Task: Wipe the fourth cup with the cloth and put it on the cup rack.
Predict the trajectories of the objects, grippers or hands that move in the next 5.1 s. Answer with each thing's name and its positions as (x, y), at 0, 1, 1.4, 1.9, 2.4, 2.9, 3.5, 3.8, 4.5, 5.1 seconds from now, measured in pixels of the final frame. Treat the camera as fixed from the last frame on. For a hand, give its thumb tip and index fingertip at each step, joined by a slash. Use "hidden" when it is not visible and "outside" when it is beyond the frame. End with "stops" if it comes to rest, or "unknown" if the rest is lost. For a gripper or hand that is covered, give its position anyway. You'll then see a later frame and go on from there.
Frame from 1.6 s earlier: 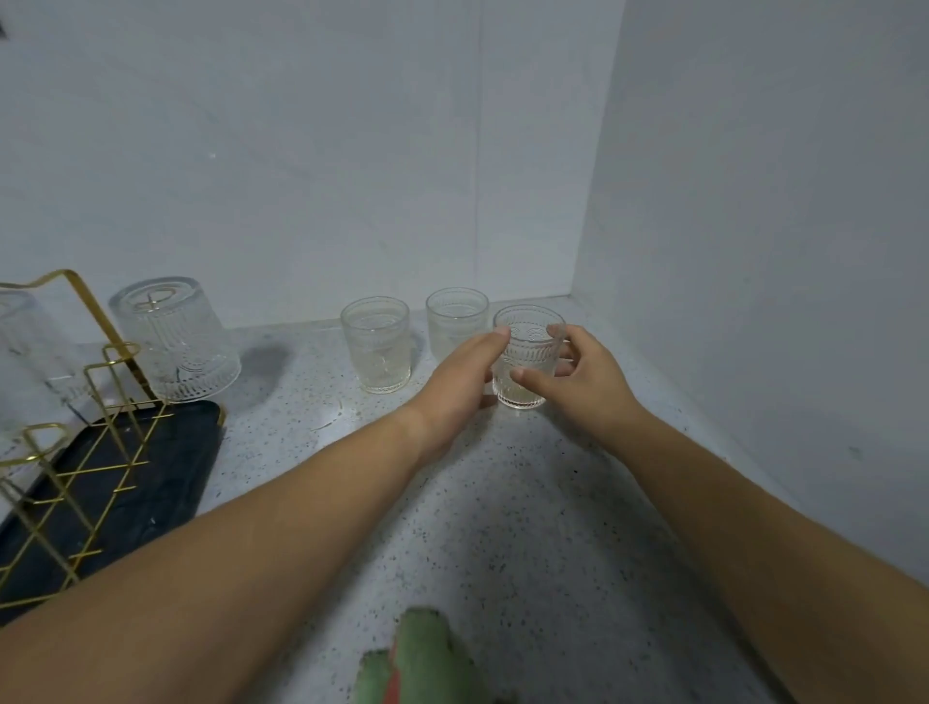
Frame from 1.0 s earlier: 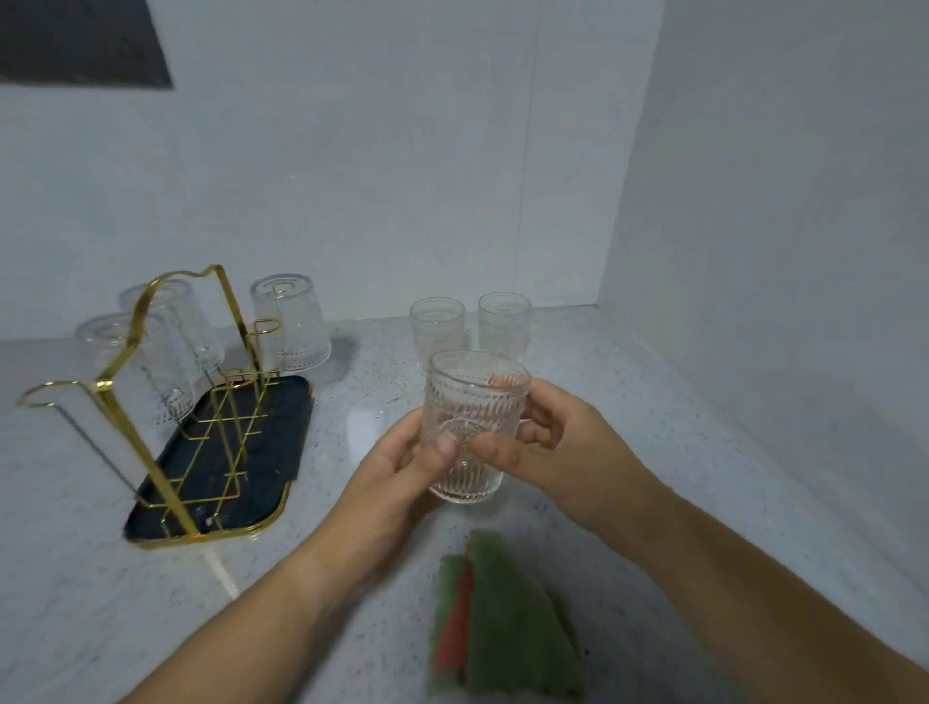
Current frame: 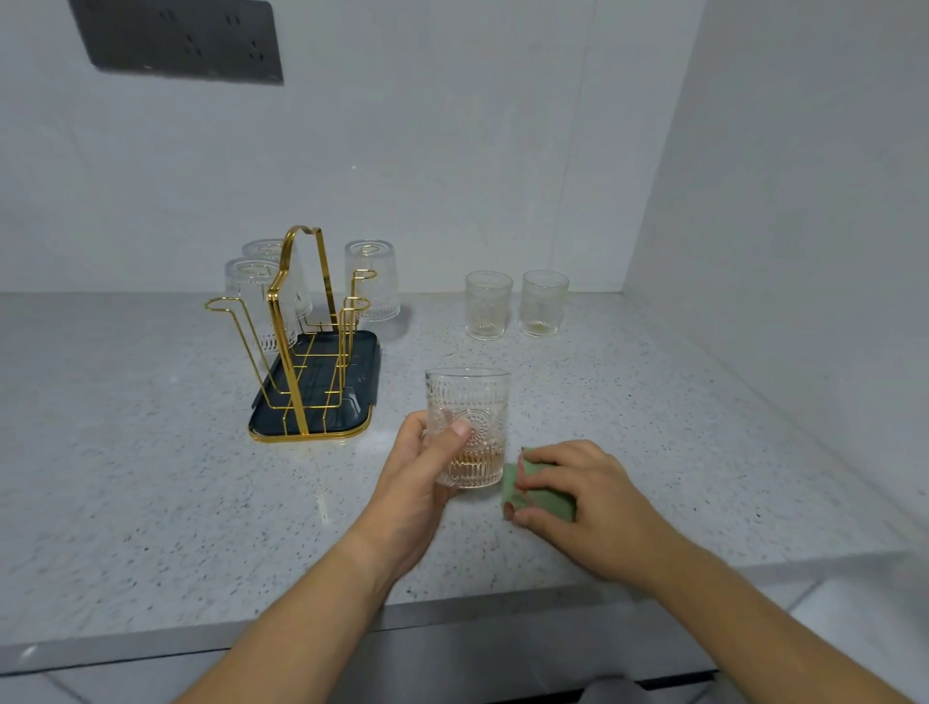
clear embossed glass cup: (469, 427) (456, 416) (458, 404) (488, 422) (496, 424) (508, 447) (502, 436) (472, 405) (488, 422) (467, 411)
green and pink cloth: (539, 494) (489, 418) (491, 390) (522, 369) (528, 359) (547, 360) (533, 370) (494, 449) (516, 415) (501, 398)
left hand: (466, 426)/(465, 418) (469, 400)/(458, 405) (463, 378)/(475, 382) (468, 396)/(490, 392) (453, 397)/(499, 389) (489, 404)/(529, 407) (473, 403)/(533, 397) (470, 367)/(472, 385) (494, 389)/(511, 397) (464, 366)/(495, 377)
right hand: (512, 507)/(507, 481) (478, 458)/(508, 384) (495, 453)/(508, 360) (546, 393)/(536, 328) (555, 380)/(553, 311) (565, 384)/(567, 316) (564, 395)/(565, 320) (493, 506)/(528, 386) (525, 447)/(547, 355) (509, 434)/(528, 344)

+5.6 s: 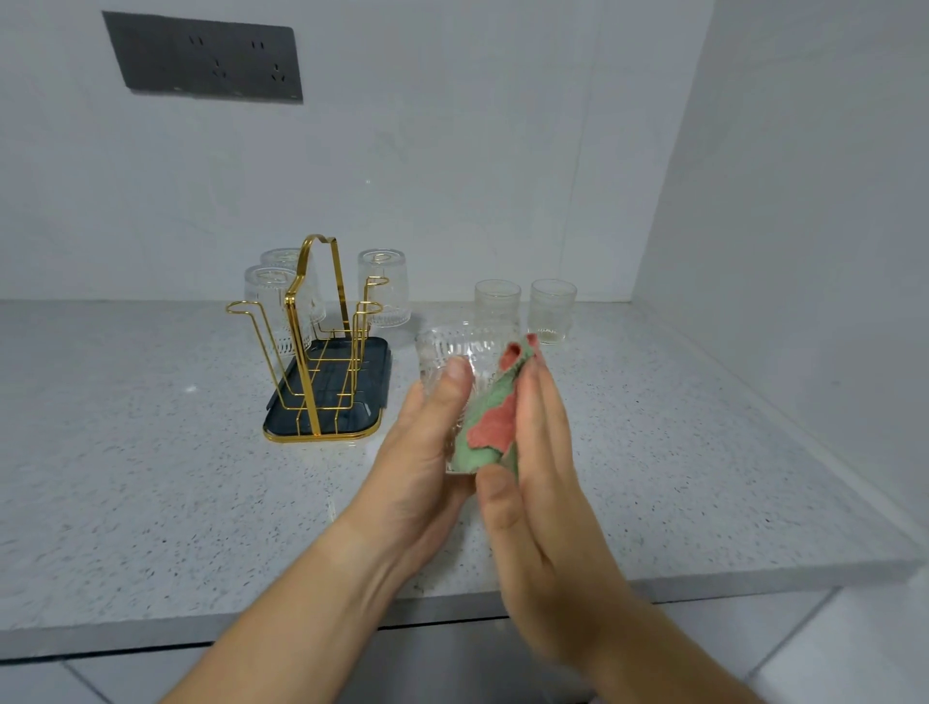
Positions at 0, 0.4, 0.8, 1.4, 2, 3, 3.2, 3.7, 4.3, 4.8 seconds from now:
clear embossed glass cup: (466, 395) (466, 393) (494, 403) (501, 423) (522, 471) (512, 457) (515, 454) (516, 458) (534, 462) (529, 467)
green and pink cloth: (491, 417) (488, 432) (534, 370) (531, 371) (509, 489) (502, 465) (488, 482) (507, 470) (525, 469) (507, 484)
left hand: (473, 355)/(487, 366) (440, 362)/(499, 364) (483, 366)/(525, 371) (491, 385)/(519, 390) (502, 418)/(508, 440) (479, 418)/(486, 423) (478, 389)/(516, 464) (491, 423)/(497, 450) (508, 431)/(512, 424) (499, 413)/(540, 495)
right hand: (491, 451)/(530, 351) (486, 464)/(518, 364) (535, 392)/(553, 318) (538, 380)/(516, 341) (526, 574)/(474, 518) (502, 475)/(475, 495) (486, 548)/(463, 518) (503, 436)/(493, 522) (520, 450)/(511, 483) (515, 472)/(490, 516)

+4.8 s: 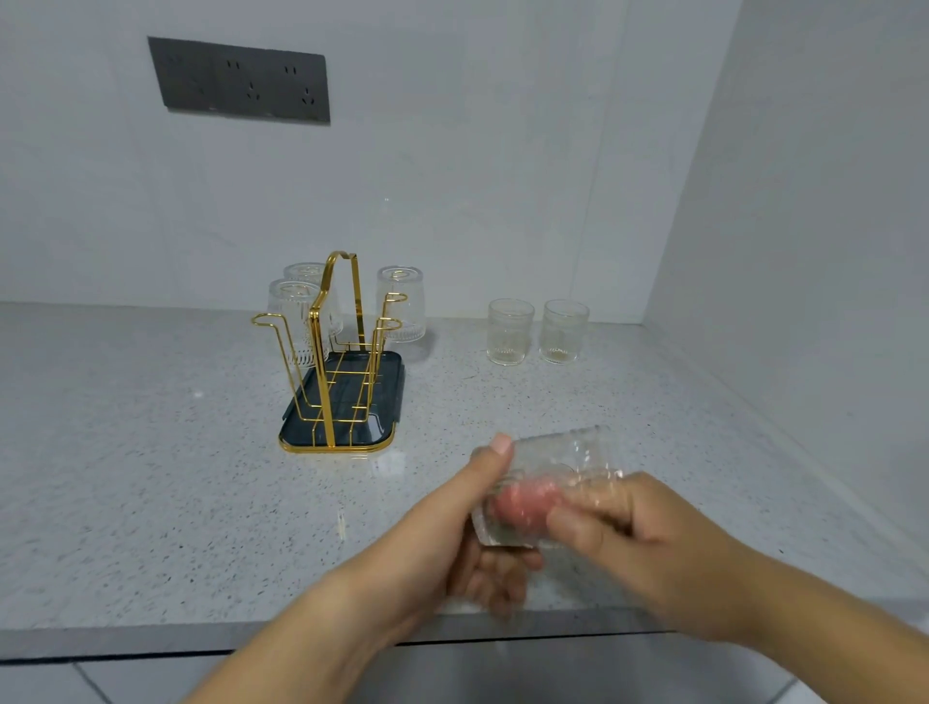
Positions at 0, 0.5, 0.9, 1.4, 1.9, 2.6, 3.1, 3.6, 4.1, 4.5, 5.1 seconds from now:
clear embossed glass cup: (546, 488) (531, 521) (513, 485) (485, 465) (505, 473) (499, 451) (521, 462) (511, 459) (497, 463) (516, 466) (527, 468)
green and pink cloth: (525, 504) (517, 542) (541, 494) (535, 469) (554, 475) (555, 451) (573, 465) (558, 473) (545, 474) (571, 474) (579, 477)
left hand: (519, 433)/(555, 516) (508, 440)/(535, 537) (496, 431)/(501, 479) (461, 422)/(492, 452) (484, 421)/(533, 459) (493, 410)/(478, 425) (546, 473)/(507, 437) (504, 404)/(550, 476) (483, 398)/(525, 485) (547, 476)/(499, 436) (542, 481)/(514, 449)
right hand: (535, 492)/(507, 535) (513, 586)/(478, 560) (532, 519)/(517, 501) (583, 487)/(554, 465) (545, 481)/(558, 440) (547, 409)/(512, 445) (574, 426)/(526, 453) (549, 450)/(542, 492) (537, 500)/(541, 520) (583, 435)/(522, 452) (592, 445)/(540, 467)

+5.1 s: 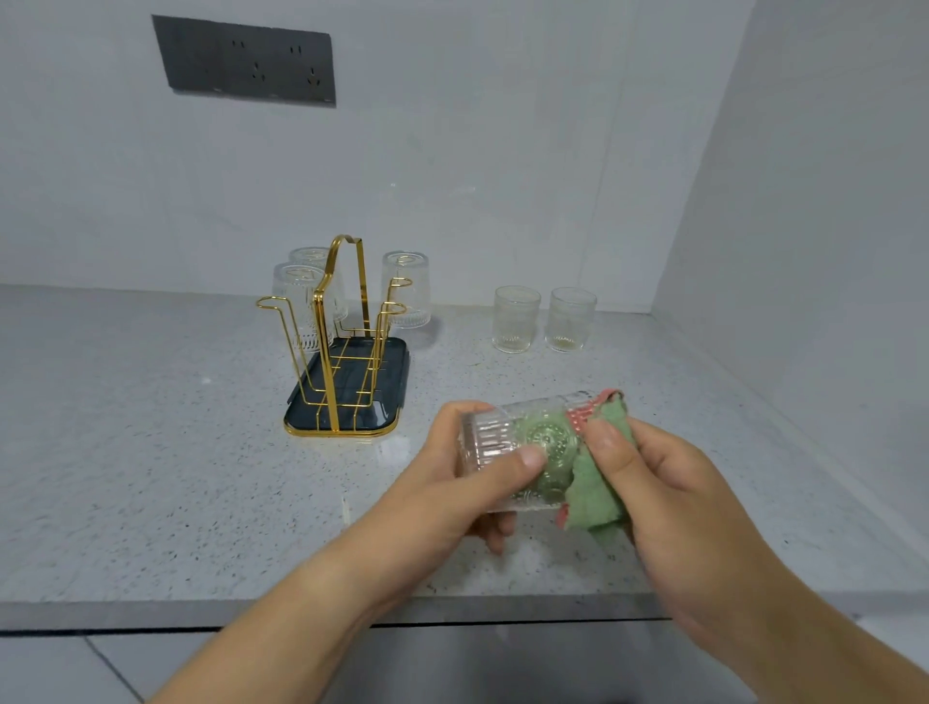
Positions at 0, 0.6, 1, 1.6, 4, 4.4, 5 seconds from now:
clear embossed glass cup: (530, 453) (521, 463) (496, 460) (502, 445) (497, 421) (481, 424) (472, 441)
green and pink cloth: (582, 462) (573, 464) (563, 452) (561, 419) hidden (539, 481) (587, 474)
left hand: (545, 465)/(518, 434) (546, 478)/(515, 447) (472, 408)/(538, 467) (535, 443)/(547, 432) (537, 447)/(488, 409) (528, 454)/(472, 418) (509, 461)/(474, 419)
right hand: (597, 429)/(543, 451) (571, 429)/(543, 465) (566, 452)/(586, 483) (570, 407)/(524, 372) unknown

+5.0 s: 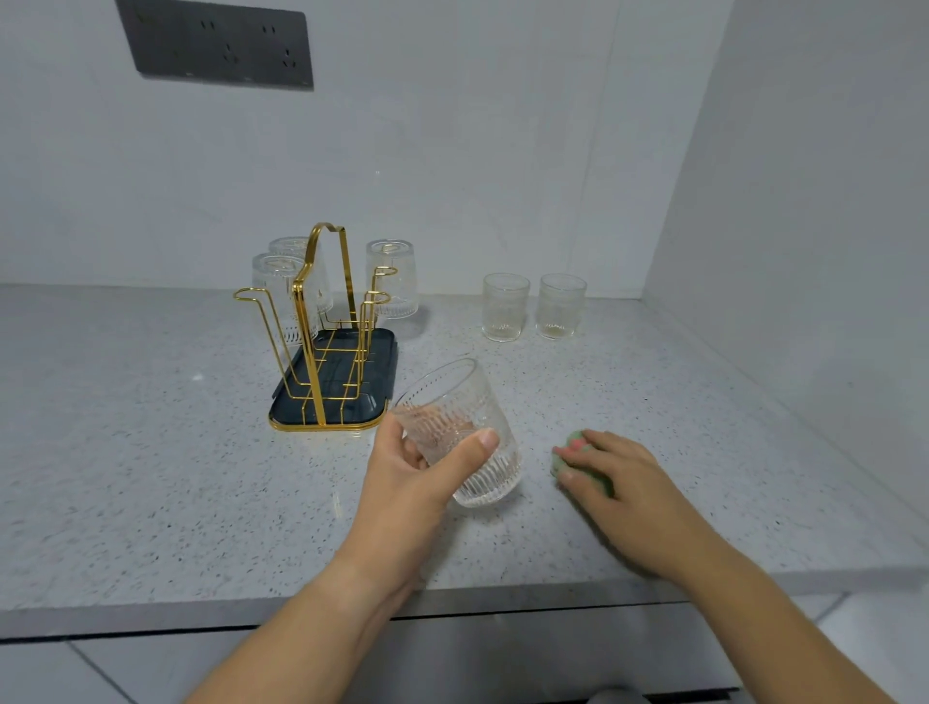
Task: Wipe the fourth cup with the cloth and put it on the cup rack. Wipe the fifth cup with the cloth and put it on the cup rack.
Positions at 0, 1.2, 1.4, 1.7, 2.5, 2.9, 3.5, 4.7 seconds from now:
clear embossed glass cup: (460, 431) (445, 233) (425, 225) (396, 243) (381, 289) (386, 295) (390, 303) (390, 303)
green and pink cloth: (579, 460) (601, 478) stops
left hand: (497, 450)/(461, 409) (403, 177)/(373, 181) (346, 131)/(368, 180) (348, 136)/(369, 196) (344, 171)/(349, 230) (355, 177)/(363, 234) (410, 174)/(392, 194) (493, 280)/(523, 295)
right hand: (561, 471)/(554, 448) (476, 210)/(491, 199) (427, 203)/(462, 170) (383, 230)/(416, 179) (358, 278)/(383, 229) (364, 286)/(384, 234) (429, 281)/(450, 252) (499, 311)/(511, 299)

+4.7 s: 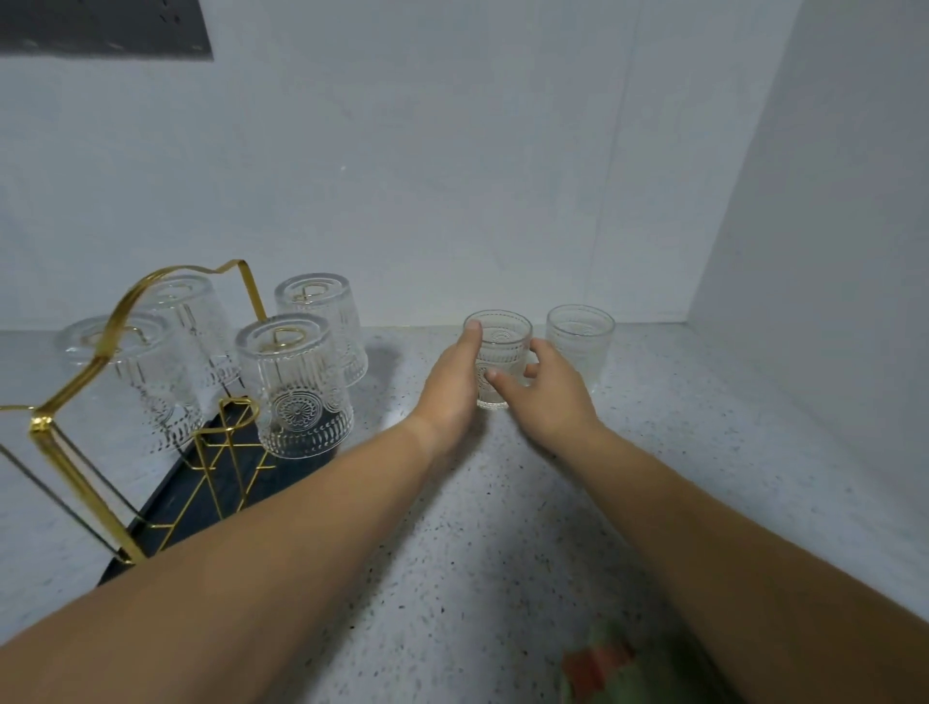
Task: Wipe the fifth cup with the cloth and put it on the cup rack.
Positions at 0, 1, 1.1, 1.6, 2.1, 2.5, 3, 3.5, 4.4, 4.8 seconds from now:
clear embossed glass cup: (498, 357) (458, 691) (443, 685) outside outside (396, 685) outside outside outside outside
green and pink cloth: (639, 671) (639, 671) outside (633, 646) (509, 576) (471, 669) (460, 689) (520, 567) outside outside
left hand: (475, 326)/(520, 347) outside/(488, 613) outside/(466, 613) outside/(468, 644) outside/(450, 613) (372, 701)/(446, 609) outside/(467, 693) outside/(462, 653) outside outside/(394, 645)
right hand: (487, 370)/(506, 347) outside/(559, 681) outside/(575, 703) outside outside/(481, 572) outside outside outside/(515, 611) unknown

